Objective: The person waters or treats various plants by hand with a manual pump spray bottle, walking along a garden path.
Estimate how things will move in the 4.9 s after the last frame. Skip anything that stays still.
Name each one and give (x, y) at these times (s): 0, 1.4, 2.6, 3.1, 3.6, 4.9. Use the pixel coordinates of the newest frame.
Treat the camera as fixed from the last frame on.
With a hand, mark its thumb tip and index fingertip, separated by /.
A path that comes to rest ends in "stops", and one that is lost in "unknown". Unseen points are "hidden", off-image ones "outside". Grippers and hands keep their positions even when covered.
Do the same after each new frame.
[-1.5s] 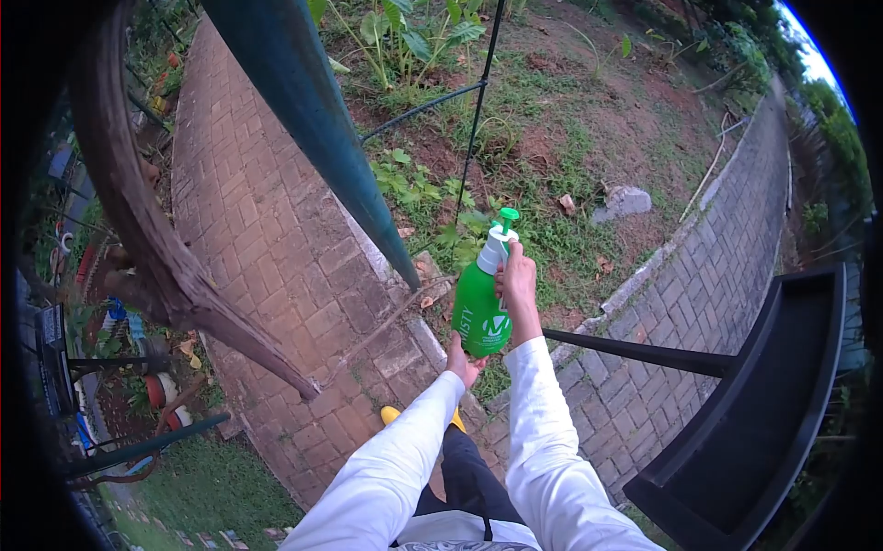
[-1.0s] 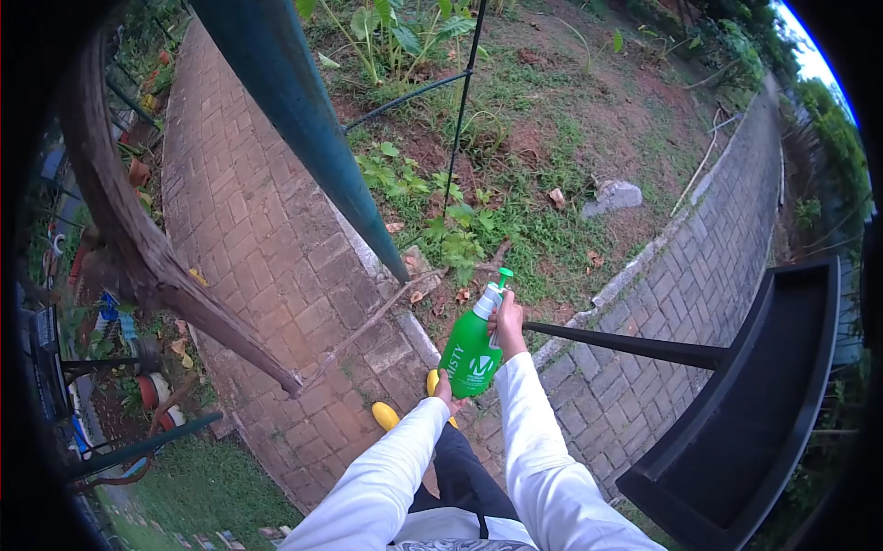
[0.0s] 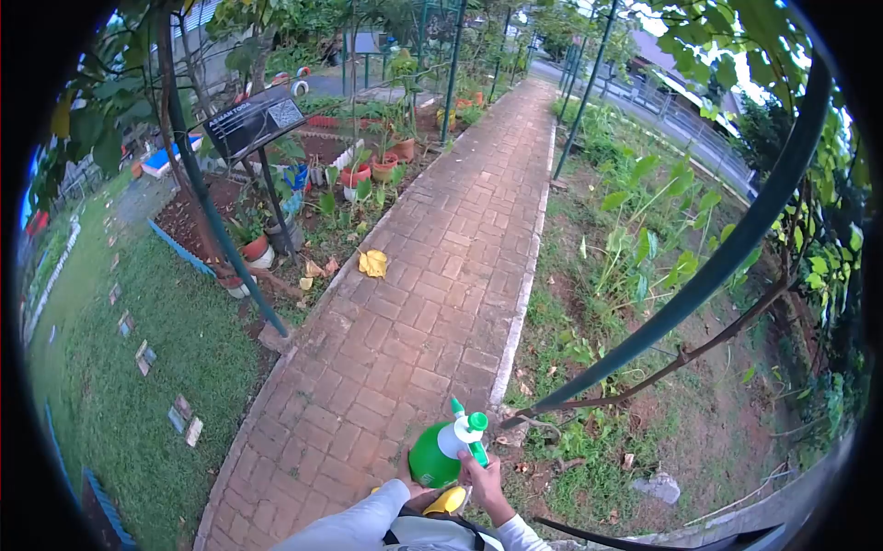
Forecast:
green pump spray bottle: (443, 449) (266, 473) (283, 434) (275, 341) (363, 256) (479, 142)
left hand: (402, 448)/(429, 456) (251, 476)/(269, 456) (261, 449)/(281, 425) (251, 360)/(279, 344) (331, 266)/(358, 265) (458, 151)/(467, 154)
right hand: (462, 454)/(468, 472) (260, 485)/(275, 494) (279, 437)/(286, 444) (267, 335)/(269, 341) (372, 241)/(377, 254) (490, 129)/(491, 132)

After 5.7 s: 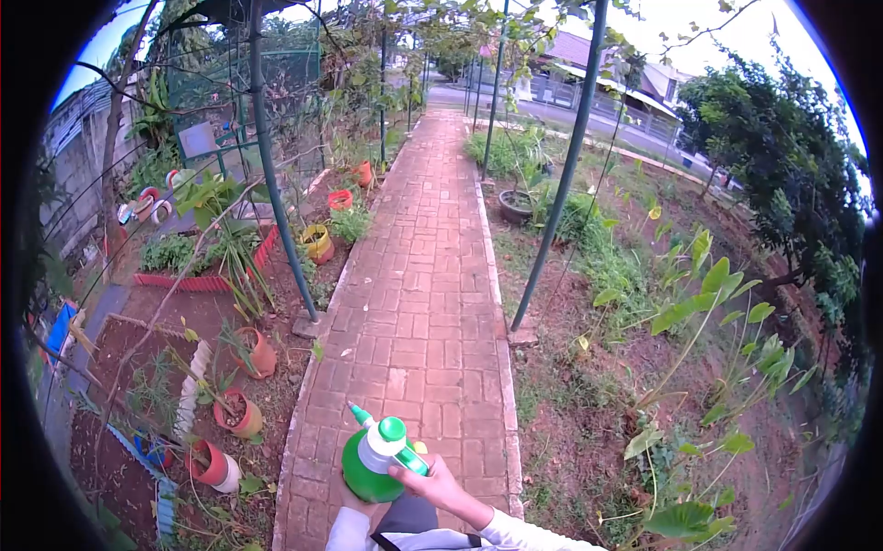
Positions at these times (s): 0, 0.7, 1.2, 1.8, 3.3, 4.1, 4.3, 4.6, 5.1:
green pump spray bottle: (377, 459) (411, 271) (425, 200) (421, 160) (426, 123) (457, 123) (468, 122) (486, 114) (495, 109)
left hand: (338, 463)/(367, 448) (379, 293)/(399, 291) (399, 220)/(414, 219) (401, 175)/(413, 178) (415, 130)/(423, 134) (450, 130)/(456, 134) (462, 129)/(467, 132) (480, 119)/(485, 123) (491, 114)/(496, 119)
right hand: (394, 471)/(409, 487) (427, 250)/(433, 259) (437, 178)/(442, 185) (429, 142)/(430, 146) (430, 112)/(429, 114) (464, 112)/(460, 115) (475, 111)/(471, 114) (492, 103)/(489, 106) (500, 98)/(496, 101)

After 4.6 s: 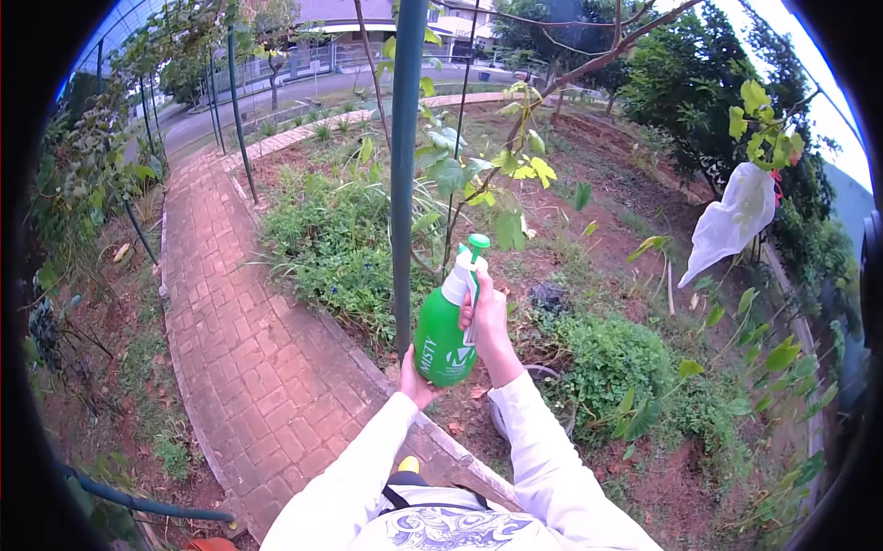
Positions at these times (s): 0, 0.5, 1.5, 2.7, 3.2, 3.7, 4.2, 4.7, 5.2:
green pump spray bottle: (448, 328) (460, 261) (502, 341) (651, 224) (767, 245) (743, 324) (554, 432) (351, 378) (291, 385)
left hand: (409, 345)/(438, 348) (424, 276)/(454, 288) (463, 352)/(487, 364) (592, 237)/(615, 257) (715, 246)/(725, 269) (686, 320)/(695, 337) (514, 407)/(541, 428) (327, 379)/(352, 386) (277, 398)/(302, 402)
right hand: (484, 271)/(469, 301) (496, 208)/(478, 233) (538, 300)/(516, 322) (734, 165)/(709, 192) (842, 174)/(827, 187) (840, 261)/(815, 282) (644, 422)/(604, 440) (391, 348)/(370, 374) (302, 345)/(294, 373)

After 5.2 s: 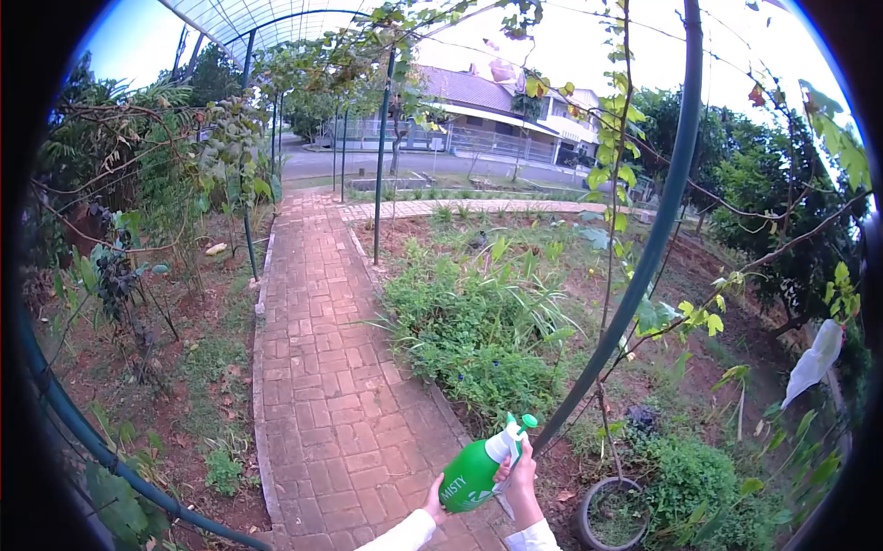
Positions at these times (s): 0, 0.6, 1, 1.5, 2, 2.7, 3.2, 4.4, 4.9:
green pump spray bottle: (477, 470) (479, 468) (531, 399) (573, 300) (523, 351) (428, 422) (359, 490) outside outside
left hand: (440, 476)/(460, 483) (444, 470)/(463, 479) (492, 404)/(508, 415) (543, 309)/(551, 320) (492, 356)/(501, 370) (396, 444)/(417, 449) (342, 518)/(367, 509) outside outside
right hand: (529, 440)/(510, 462) (530, 439)/(510, 460) (583, 366)/(564, 385) (618, 260)/(603, 274) (568, 315)/(553, 333) (460, 374)/(455, 400) (374, 447)/(379, 474) outside outside

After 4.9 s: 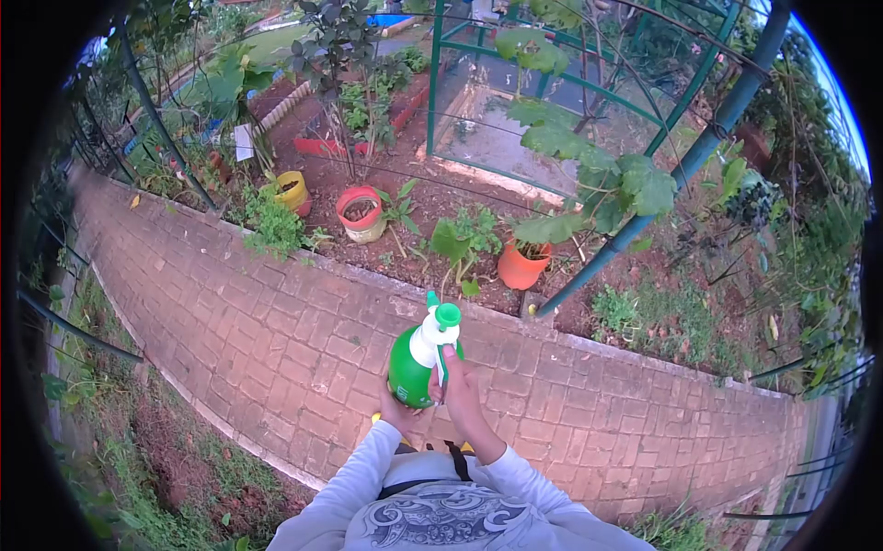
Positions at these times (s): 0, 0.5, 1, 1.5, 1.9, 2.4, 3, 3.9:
green pump spray bottle: (418, 361) (266, 336) (201, 307) (148, 270) (122, 261) (120, 238) (162, 172) (176, 196)
left hand: (382, 374)/(412, 376) (258, 367)/(288, 359) (204, 346)/(228, 335) (152, 310)/(169, 297) (127, 295)/(142, 285) (121, 266)/(134, 261) (162, 190)/(170, 192) (174, 211)/(178, 217)
right hand: (452, 349)/(436, 382) (252, 318)/(259, 351) (178, 276)/(186, 299) (132, 243)/(139, 258) (108, 237)/(113, 248) (109, 215)/(111, 226) (159, 146)/(156, 157) (181, 170)/(176, 179)

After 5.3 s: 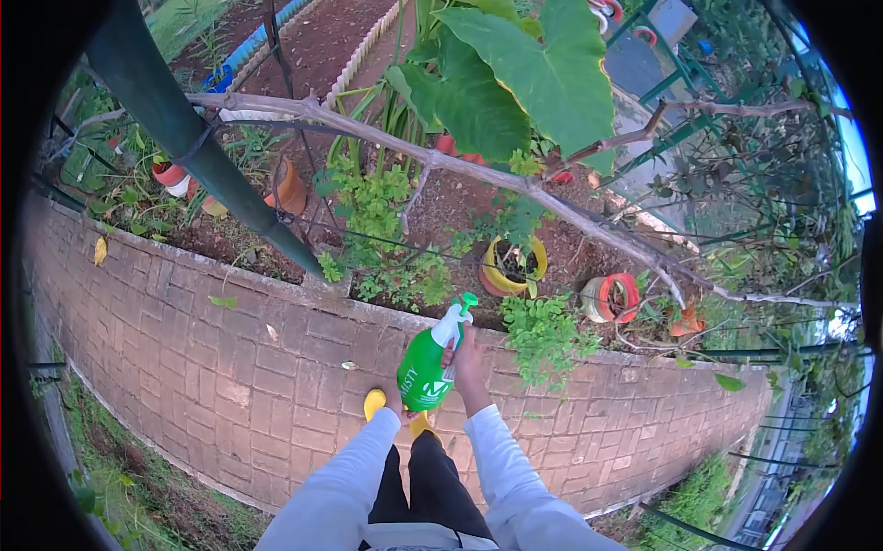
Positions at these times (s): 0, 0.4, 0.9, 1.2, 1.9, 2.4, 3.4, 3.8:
green pump spray bottle: (429, 364) (402, 352) (444, 344) (459, 323) (381, 338) (381, 329) (130, 517) (87, 476)
left hand: (396, 375)/(418, 389) (377, 372)/(398, 380) (409, 359)/(427, 368) (424, 344)/(445, 351) (361, 366)/(389, 363) (354, 354)/(387, 346) (165, 533)/(158, 500) (122, 495)/(117, 467)
right hand: (469, 323)/(453, 345) (417, 302)/(408, 325) (484, 306)/(468, 329) (497, 283)/(481, 305) (388, 303)/(385, 335) (404, 280)/(392, 316) unknown

